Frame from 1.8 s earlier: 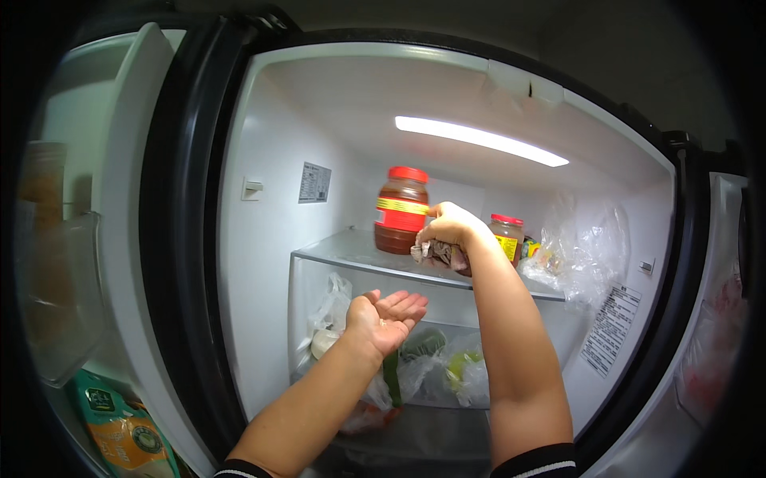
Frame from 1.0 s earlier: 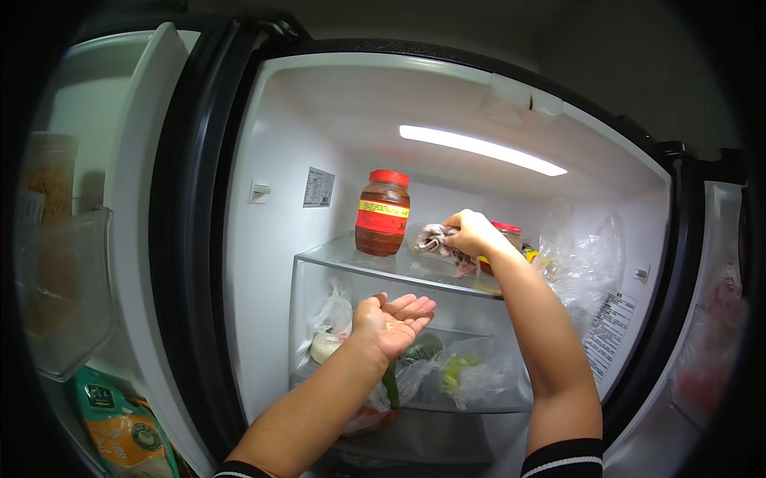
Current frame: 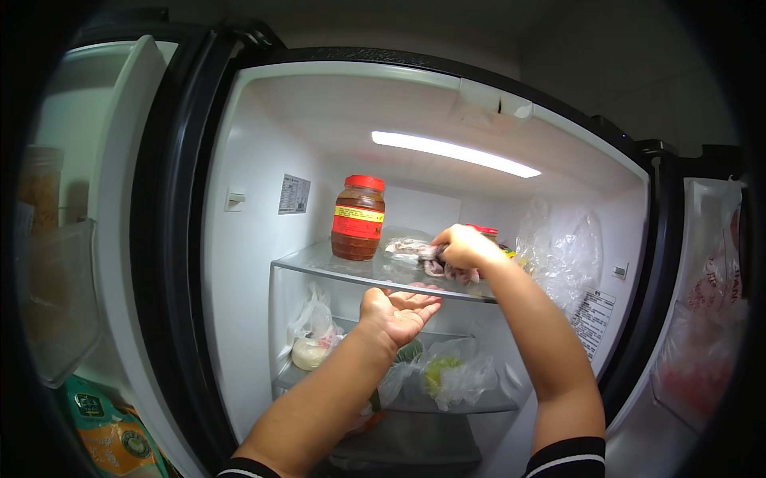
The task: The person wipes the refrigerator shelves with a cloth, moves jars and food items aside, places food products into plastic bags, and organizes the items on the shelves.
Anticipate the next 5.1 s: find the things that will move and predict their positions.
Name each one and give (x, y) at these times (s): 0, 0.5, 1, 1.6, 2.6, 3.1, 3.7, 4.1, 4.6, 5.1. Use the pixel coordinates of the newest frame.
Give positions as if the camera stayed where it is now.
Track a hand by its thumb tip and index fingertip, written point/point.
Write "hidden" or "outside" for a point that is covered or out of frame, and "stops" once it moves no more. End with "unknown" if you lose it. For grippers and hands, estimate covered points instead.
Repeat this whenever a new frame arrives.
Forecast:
pink and grey cloth: (448, 265) (384, 282) (460, 279) (419, 255) (481, 233) (484, 265) (345, 255) (465, 248) (467, 264) (455, 237)
short red-lidded jar with yellow label: (482, 240) (482, 240) (482, 240) (482, 240) (482, 240) (471, 249) (324, 231) stops
left hand: (384, 285)/(417, 287) (368, 273)/(397, 262) (369, 284)/(407, 287) (360, 287)/(396, 288) (367, 306)/(392, 301) (361, 309)/(382, 304) (352, 312)/(372, 307) (357, 313)/(376, 308) (384, 307)/(404, 306) (389, 307)/(411, 307)
right hand: (445, 256)/(432, 254) (408, 274)/(385, 269) (449, 276)/(458, 270) (418, 241)/(418, 231) (468, 201)/(487, 214) (464, 248)/(484, 247) (319, 229)/(348, 220) (452, 222)/(469, 226) (456, 273)/(461, 265) (461, 225)/(457, 222)

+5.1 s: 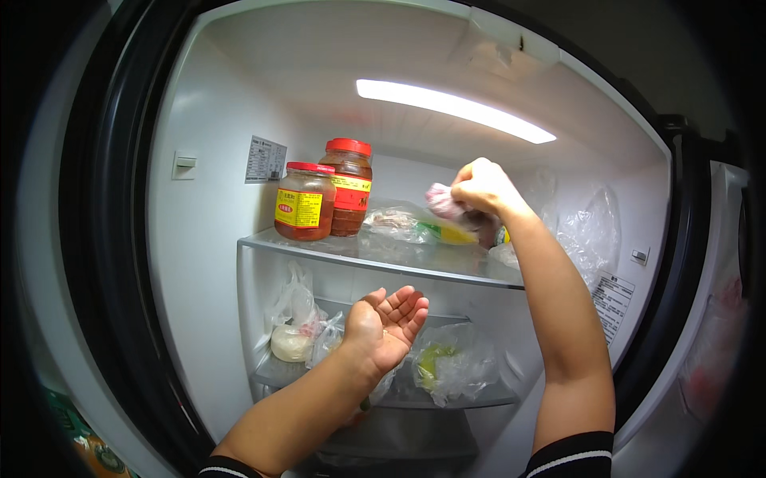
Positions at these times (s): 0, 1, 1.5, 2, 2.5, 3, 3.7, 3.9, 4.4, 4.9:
pink and grey cloth: (460, 209) (447, 219) (431, 234) stops
bagged yellow and green food packet: (416, 227) (415, 204) (412, 214) (405, 193) (447, 193) (491, 249) (413, 369) (408, 410) (417, 451) outside
left hand: (381, 290)/(406, 290) (383, 282)/(405, 285) (371, 283)/(392, 289) (380, 281)/(400, 286) (393, 291)/(407, 298) (369, 303)/(405, 310) (296, 430)/(349, 430) (343, 459)/(359, 441) outside/(353, 469) outside
right hand: (464, 196)/(459, 192) (449, 195)/(464, 187) (432, 227)/(466, 205) (439, 169)/(444, 159) (518, 143)/(521, 144) (592, 210)/(576, 186) (497, 277)/(482, 257) (483, 355)/(485, 315) outside/(425, 471) outside

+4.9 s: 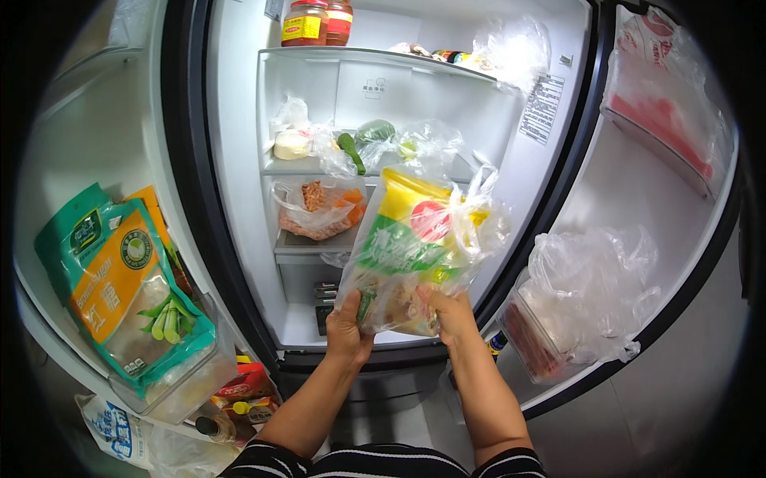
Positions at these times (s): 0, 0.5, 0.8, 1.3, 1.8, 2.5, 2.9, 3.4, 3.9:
bagged yellow and green food packet: (415, 251) (422, 384) (499, 444) (499, 418) (505, 383) (500, 381) (492, 382) (492, 382) hidden
dark bottle with blue label: (493, 347) (493, 347) (493, 347) (492, 343) (490, 349) (483, 344) (471, 334) (471, 334) hidden
left hand: (353, 291)/(363, 281) (408, 376)/(411, 381) (441, 371)/(439, 363) (485, 360)/(482, 340) (480, 357)/(479, 340) (485, 362)/(486, 344) (416, 314)/(430, 325) (353, 297)/(363, 300) (343, 155)/(342, 159)
right hand: (420, 289)/(422, 274) (438, 408)/(447, 396) (470, 463)/(481, 453) (471, 421)/(484, 415) (488, 390)/(500, 382) (469, 393)/(497, 378) (446, 438)/(454, 435) (416, 340)/(420, 330) (434, 95)/(431, 92)

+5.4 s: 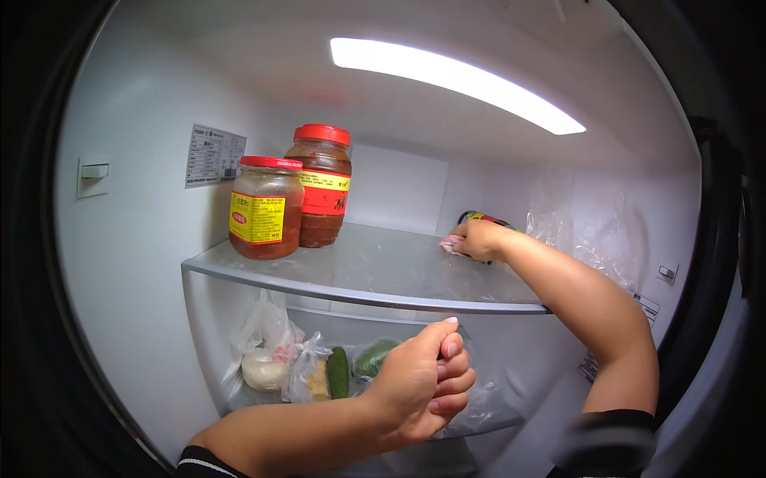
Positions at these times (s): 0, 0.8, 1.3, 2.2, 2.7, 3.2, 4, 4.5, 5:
pink and grey cloth: (457, 244) (423, 228) (388, 214) (421, 234) (458, 247) (466, 233) (434, 260) (300, 248) (321, 250)
left hand: (454, 319)/(439, 356) (294, 185)/(284, 217) (327, 151)/(324, 183) (401, 195)/(386, 225) (430, 174)/(401, 206) (431, 192)/(414, 232) (382, 332)/(392, 353) (326, 298)/(366, 306) (302, 299)/(341, 297)
right hand: (447, 250)/(443, 243) (425, 235)/(407, 234) (392, 222)/(373, 217) (432, 243)/(414, 238) (459, 245)/(472, 243) (467, 235)/(463, 233) (448, 270)/(458, 262) (333, 248)/(347, 240) (319, 253)/(320, 250)

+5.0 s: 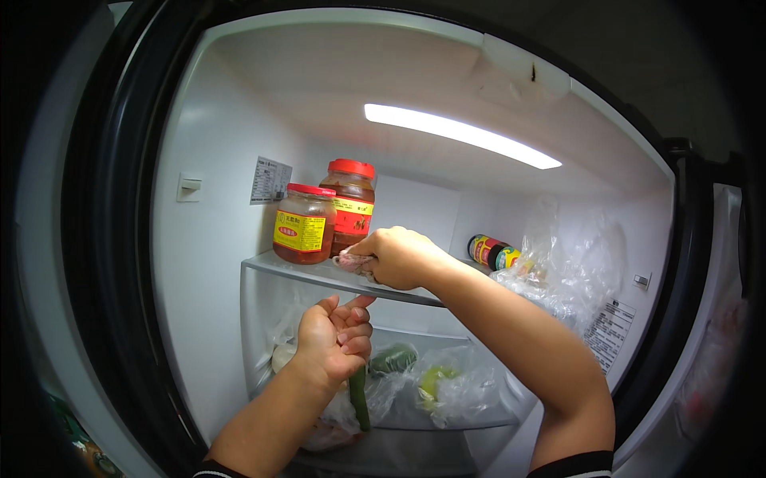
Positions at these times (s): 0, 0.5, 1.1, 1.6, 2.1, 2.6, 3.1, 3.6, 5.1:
pink and grey cloth: (357, 262) (417, 254) (291, 244) (379, 244) (456, 258) (425, 296) (424, 293) (516, 270) (428, 333)
left hand: (340, 299)/(371, 298) (353, 317)/(387, 316) (344, 308)/(369, 304) (336, 312)/(362, 306) (340, 318)/(364, 313) (378, 323)/(401, 321) (407, 327)/(434, 326) (423, 337)/(442, 338) (432, 352)/(423, 357)
right hand: (356, 263)/(356, 262) (421, 253)/(418, 249) (297, 244)/(282, 236) (362, 236)/(366, 233) (445, 245)/(448, 244) (408, 278)/(412, 273) (406, 276)/(421, 283) (500, 234)/(517, 247) (477, 234)/(537, 212)

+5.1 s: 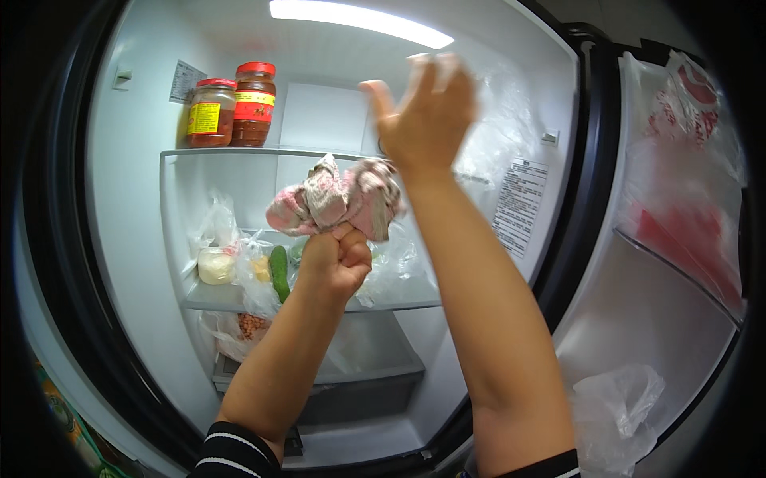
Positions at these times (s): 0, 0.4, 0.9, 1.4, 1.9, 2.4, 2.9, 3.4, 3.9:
pink and grey cloth: (337, 201) (336, 227) (352, 234) (415, 262) (396, 347) outside outside hidden hidden
clear plastic bag with barcode sticker: (497, 137) (448, 138) (460, 116) (463, 211) outside outside outside outside hidden
left hand: (344, 219)/(334, 222) (347, 230)/(335, 234) (360, 240)/(352, 237) (420, 266)/(409, 277) (457, 325)/(456, 331) outside/(395, 467) outside unknown
right hand: (372, 95)/(427, 69) (416, 137)/(460, 125) (475, 93)/(477, 92) (443, 79)/(427, 104) (481, 473)/(480, 401) outside outside outside unknown

